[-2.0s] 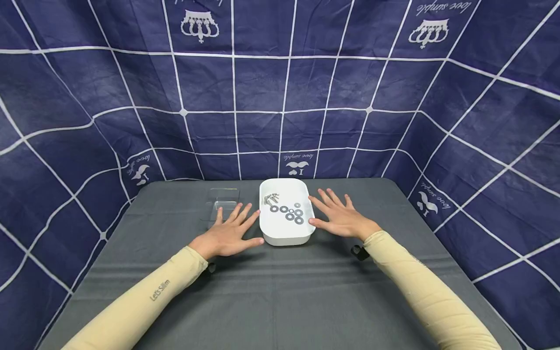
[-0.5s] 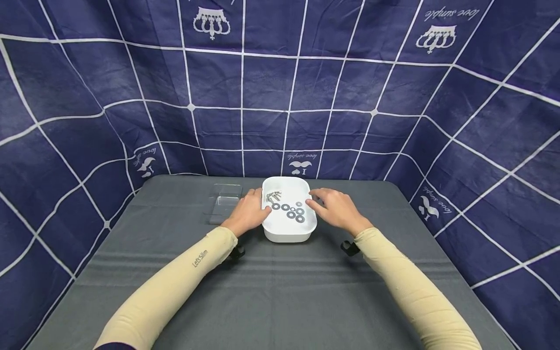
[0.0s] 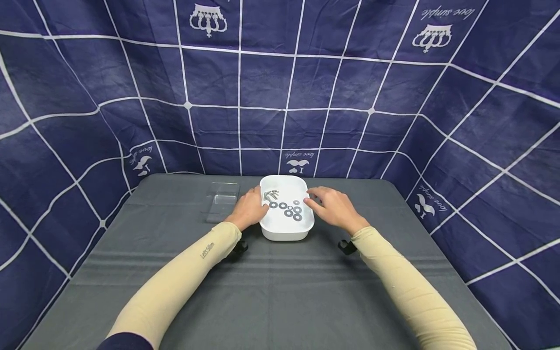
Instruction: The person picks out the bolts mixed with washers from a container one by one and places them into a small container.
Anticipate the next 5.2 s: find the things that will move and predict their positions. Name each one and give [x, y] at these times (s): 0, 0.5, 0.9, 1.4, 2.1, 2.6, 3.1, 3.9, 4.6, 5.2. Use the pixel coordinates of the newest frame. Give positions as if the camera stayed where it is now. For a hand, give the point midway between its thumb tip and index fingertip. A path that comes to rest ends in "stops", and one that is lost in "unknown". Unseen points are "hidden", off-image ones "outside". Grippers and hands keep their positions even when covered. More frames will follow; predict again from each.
right hand: [303, 198] [301, 197] [300, 196] [289, 192] [282, 178] [278, 174] [273, 175] [272, 185] [269, 193] [268, 199]

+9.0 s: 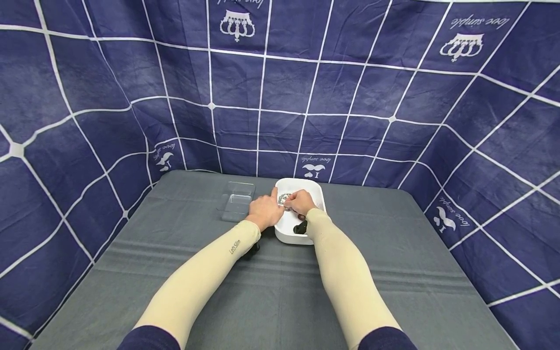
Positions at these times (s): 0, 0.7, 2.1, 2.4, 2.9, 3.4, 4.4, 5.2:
small silver bolt: hidden hidden [289, 198] [289, 195] [288, 192] [284, 188] [273, 187] [266, 186]
left hand: [275, 198] [274, 200] [275, 199] [273, 198] [271, 193] [257, 190] [234, 189] [223, 191]
right hand: [282, 206] [284, 204] [289, 200] [289, 198] [289, 194] [284, 190] [273, 189] [267, 189]

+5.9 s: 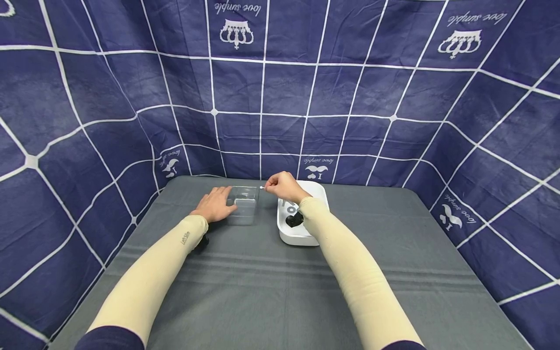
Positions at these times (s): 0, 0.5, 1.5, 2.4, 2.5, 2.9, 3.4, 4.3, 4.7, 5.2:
small silver bolt: [263, 188] [256, 187] [246, 188] [236, 194] [237, 195] [247, 220] stops
right hand: [262, 190] [256, 189] [246, 191] [239, 197] [239, 198] [239, 199] [239, 201] [247, 197] [253, 195] [262, 194]

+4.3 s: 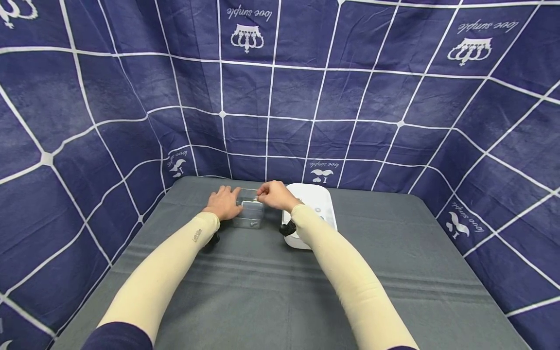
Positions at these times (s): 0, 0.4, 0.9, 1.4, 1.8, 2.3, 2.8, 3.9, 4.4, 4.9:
left hand: [235, 198] [236, 197] [245, 196] [254, 195] [259, 196] [266, 196] [277, 195] [289, 196] stops
right hand: [253, 198] [259, 197] [268, 196] [277, 195] [284, 195] [293, 196] [302, 196] [312, 196] [310, 195] [304, 194]

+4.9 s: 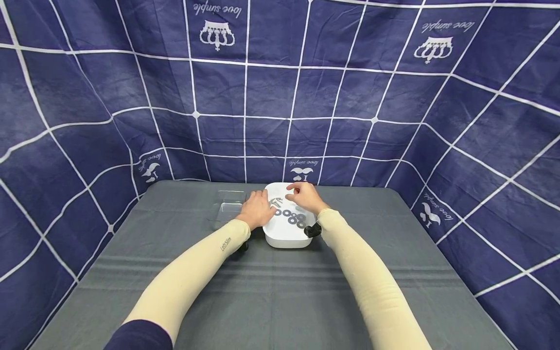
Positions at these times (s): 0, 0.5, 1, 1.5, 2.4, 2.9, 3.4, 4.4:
right hand: [283, 193] [279, 195] [275, 198] [276, 202] [276, 208] stops

